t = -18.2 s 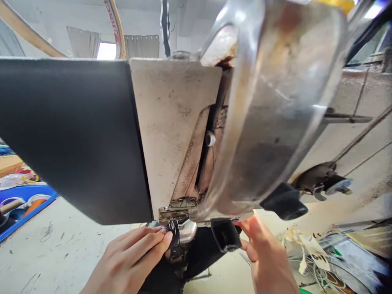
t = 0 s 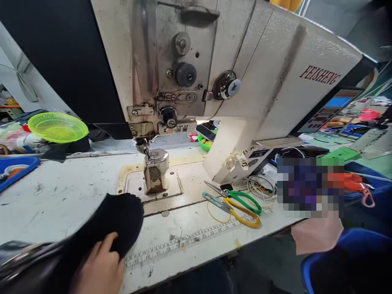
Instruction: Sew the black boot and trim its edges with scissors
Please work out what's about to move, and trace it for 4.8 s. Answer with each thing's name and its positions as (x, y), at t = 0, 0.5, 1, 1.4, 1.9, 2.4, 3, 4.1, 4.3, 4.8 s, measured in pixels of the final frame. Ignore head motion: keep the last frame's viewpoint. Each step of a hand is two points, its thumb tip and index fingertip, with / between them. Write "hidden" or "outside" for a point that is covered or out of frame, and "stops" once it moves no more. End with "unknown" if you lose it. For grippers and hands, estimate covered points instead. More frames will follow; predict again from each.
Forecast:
black leather boot with buckle: (70, 252) (102, 240) (131, 229) (133, 225) (133, 222) (135, 222) (128, 218) (119, 219) (119, 217) (118, 219)
scissors with green and yellow handles: (233, 202) (233, 202) (228, 244) (182, 276) (164, 270) (161, 275) (147, 259) (156, 237) (149, 234) (145, 231)

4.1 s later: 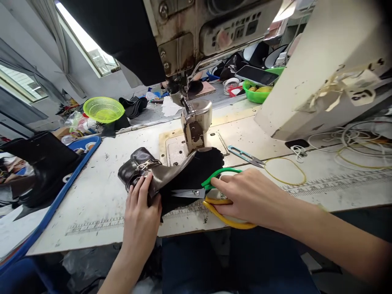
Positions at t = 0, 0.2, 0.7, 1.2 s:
scissors with green and yellow handles: (208, 194) (201, 191) (196, 188) (203, 210)
right hand: (218, 197)/(222, 192) (210, 194)/(213, 186) (205, 190)/(206, 181) (213, 215)/(219, 212)

